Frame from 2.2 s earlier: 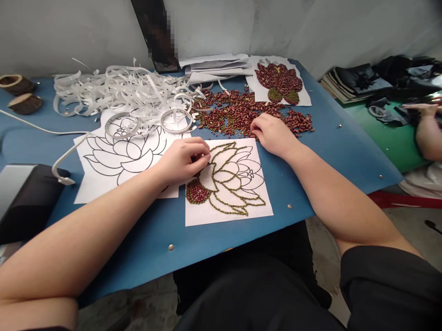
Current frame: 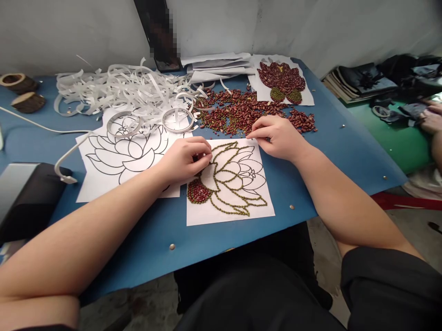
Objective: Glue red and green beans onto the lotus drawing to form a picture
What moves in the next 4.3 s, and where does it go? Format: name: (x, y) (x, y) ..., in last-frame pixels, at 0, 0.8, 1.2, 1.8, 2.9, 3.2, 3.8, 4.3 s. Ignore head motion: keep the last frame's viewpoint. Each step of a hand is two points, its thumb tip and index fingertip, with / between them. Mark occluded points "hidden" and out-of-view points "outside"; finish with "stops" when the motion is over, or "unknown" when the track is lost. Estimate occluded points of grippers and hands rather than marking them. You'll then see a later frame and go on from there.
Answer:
lotus drawing partly covered with beans: (228, 181) (228, 181) (228, 181) (228, 181) (228, 181) (228, 181) (228, 182) (225, 190)
left hand: (211, 156)/(209, 163) (212, 156)/(209, 163) (210, 155)/(209, 163) (211, 156)/(209, 163) (211, 156)/(209, 163) (211, 156)/(209, 163) (217, 163)/(220, 146) (219, 172)/(223, 153)
right hand: (255, 138)/(243, 142) (251, 140)/(248, 145) (251, 143)/(247, 148) (250, 144)/(248, 147) (252, 146)/(248, 151) (263, 126)/(257, 130) (260, 140)/(255, 136) (260, 133)/(256, 136)

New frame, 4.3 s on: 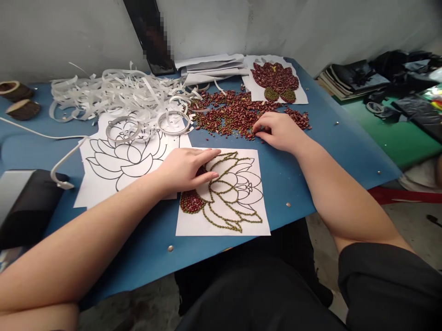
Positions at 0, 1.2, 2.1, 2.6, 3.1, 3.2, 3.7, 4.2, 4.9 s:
left hand: (216, 173)/(219, 154) (193, 150)/(197, 149) (200, 141)/(202, 139) (202, 149)/(205, 144) (200, 151)/(210, 152) (200, 153)/(209, 157) (199, 163)/(211, 167) (197, 166)/(210, 169) (208, 158)/(214, 155)
right hand: (255, 133)/(252, 136) (254, 146)/(251, 151) (249, 146)/(240, 148) (248, 147)/(239, 151) (246, 165)/(243, 167) (246, 164)/(242, 169) (241, 148)/(229, 156) (229, 155)/(213, 145) (257, 122)/(252, 125)

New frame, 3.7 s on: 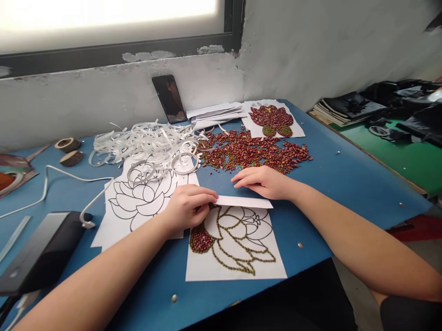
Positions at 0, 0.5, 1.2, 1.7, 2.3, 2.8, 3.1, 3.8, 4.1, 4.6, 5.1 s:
left hand: (206, 201)/(217, 205) (204, 204)/(216, 207) (214, 195)/(221, 189) (217, 197)/(221, 188) (216, 197)/(217, 189) stops
right hand: (245, 185)/(234, 192) (235, 189)/(219, 180) (258, 159)/(254, 161) (259, 167)/(255, 170) (256, 165)/(255, 169) (256, 166)/(256, 169) (254, 181)/(254, 185) (260, 179)/(259, 184) (256, 184)/(253, 187) (252, 188)/(252, 193) (253, 186)/(250, 190)

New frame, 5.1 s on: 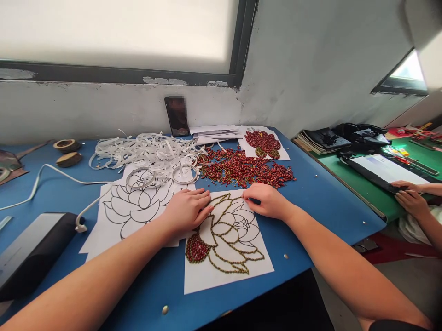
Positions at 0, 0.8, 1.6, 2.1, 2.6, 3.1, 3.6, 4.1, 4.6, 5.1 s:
right hand: (247, 199)/(244, 203) (245, 196)/(244, 198) (245, 196)/(245, 197) (244, 196)/(243, 200) (252, 186)/(249, 188) (237, 185)/(232, 185) (231, 181)/(231, 183) (241, 179)/(238, 182) (250, 196)/(248, 197) (249, 195)/(245, 196)

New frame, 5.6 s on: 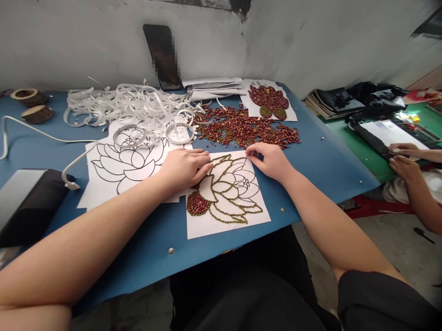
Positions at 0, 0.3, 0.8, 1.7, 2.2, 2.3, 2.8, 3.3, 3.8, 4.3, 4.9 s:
right hand: (251, 157)/(246, 157) (248, 157)/(247, 158) (248, 157)/(247, 158) (256, 145)/(252, 145) (237, 142)/(236, 146) (242, 141)/(240, 144) (242, 154)/(241, 158) (231, 164)/(232, 170) (233, 164)/(233, 168) (232, 164)/(233, 168) (234, 152)/(231, 155)

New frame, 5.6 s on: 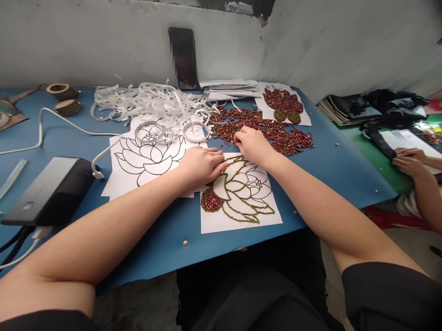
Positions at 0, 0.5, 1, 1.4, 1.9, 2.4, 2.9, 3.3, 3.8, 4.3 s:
right hand: (237, 141)/(235, 145) (250, 152)/(247, 156) (248, 163)/(247, 167) (251, 161)/(249, 164) (231, 145)/(230, 148) (234, 143)/(231, 146) (250, 162)/(249, 165) (250, 163)/(249, 166) (237, 144)/(233, 146) (226, 140)/(224, 142)

